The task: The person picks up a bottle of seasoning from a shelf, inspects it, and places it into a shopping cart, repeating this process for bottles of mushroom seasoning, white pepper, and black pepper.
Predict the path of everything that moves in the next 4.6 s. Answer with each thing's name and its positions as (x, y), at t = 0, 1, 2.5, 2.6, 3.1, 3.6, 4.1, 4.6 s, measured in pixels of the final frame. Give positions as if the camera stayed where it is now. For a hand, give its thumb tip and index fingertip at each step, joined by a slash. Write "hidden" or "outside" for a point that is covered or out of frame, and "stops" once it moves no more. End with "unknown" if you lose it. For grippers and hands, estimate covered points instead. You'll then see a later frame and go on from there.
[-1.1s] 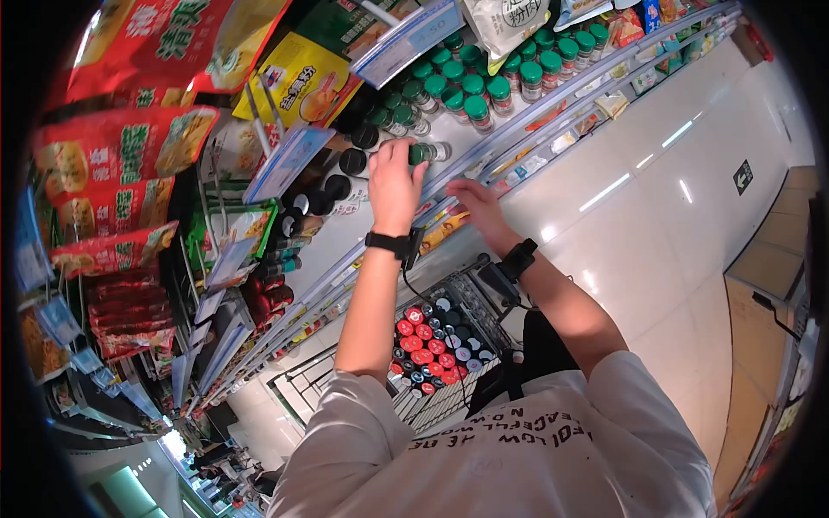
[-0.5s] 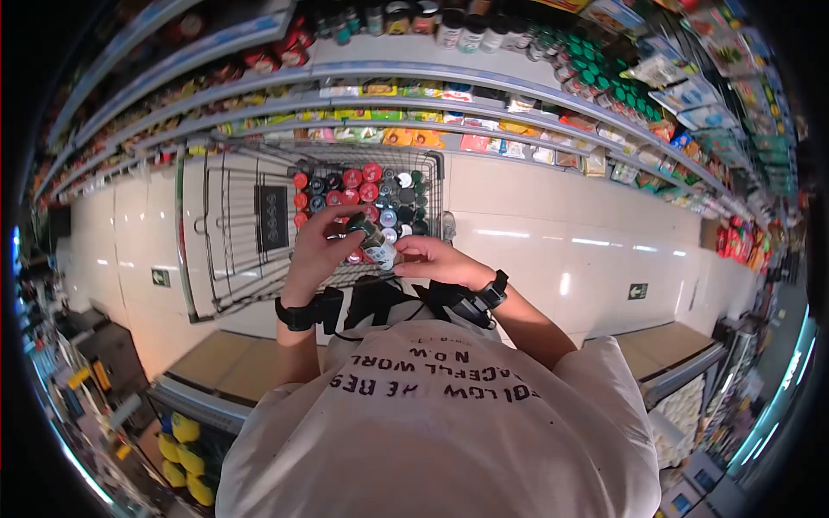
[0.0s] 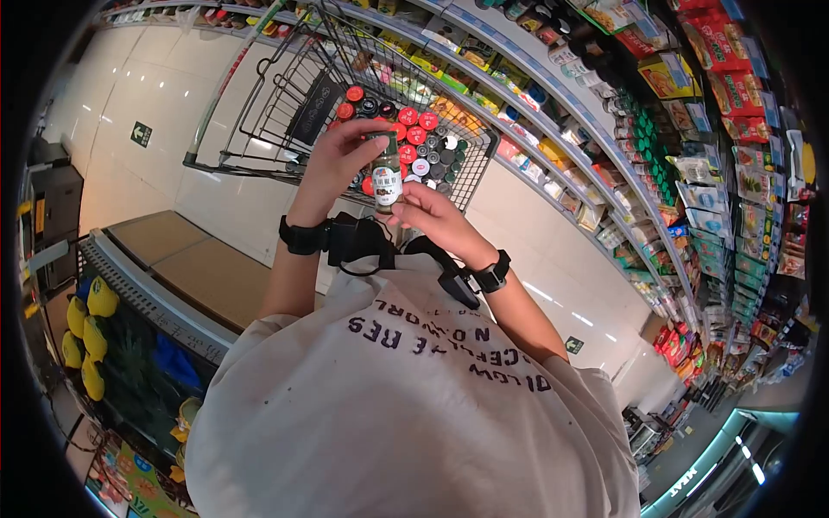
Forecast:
green-capped black pepper bottle: (386, 171) (557, 239) (563, 245) (558, 249) (554, 253) (545, 255) (538, 250) (518, 243)
left hand: (384, 141)/(391, 127) (564, 223)/(560, 190) (568, 230)/(569, 199) (565, 230)/(566, 199) (564, 239)/(571, 202) (552, 245)/(560, 205) (541, 236)/(550, 203) (509, 225)/(517, 194)
right hand: (397, 209)/(389, 202) (558, 275)/(538, 255) (563, 276)/(547, 252) (569, 275)/(544, 250) (566, 275)/(546, 253) (530, 285)/(531, 255) (530, 277)/(527, 249) (533, 268)/(514, 247)

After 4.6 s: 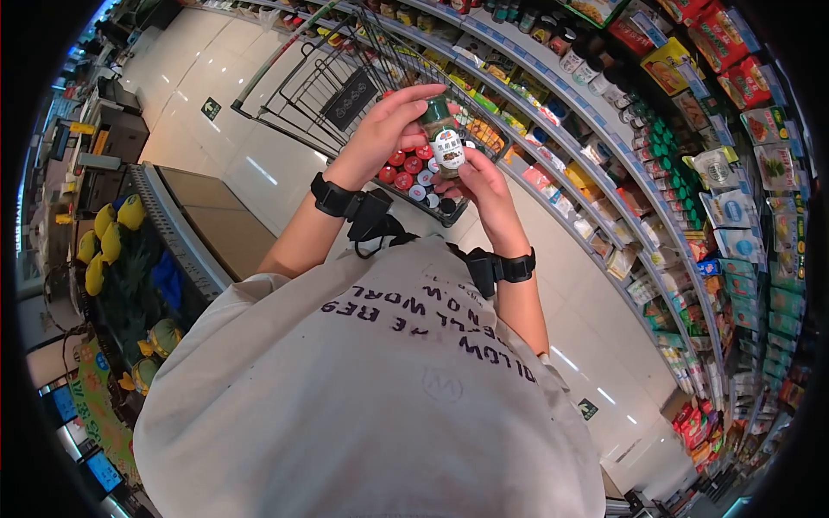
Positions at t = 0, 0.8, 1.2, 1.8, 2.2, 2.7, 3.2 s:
green-capped black pepper bottle: (443, 136) (424, 123) (389, 94) (413, 108) (471, 119) (476, 134) (468, 146)
left hand: (419, 102)/(441, 91) (407, 88)/(427, 81) (368, 68)/(389, 65) (398, 100)/(418, 91) (470, 125)/(472, 116) (477, 137)/(478, 132) (474, 142)/(467, 137)
right hand: (461, 166)/(447, 150) (434, 153)/(436, 132) (408, 114)/(407, 107) (441, 118)/(423, 123) (481, 135)/(475, 140) (486, 133)/(480, 135) (480, 143)/(477, 145)

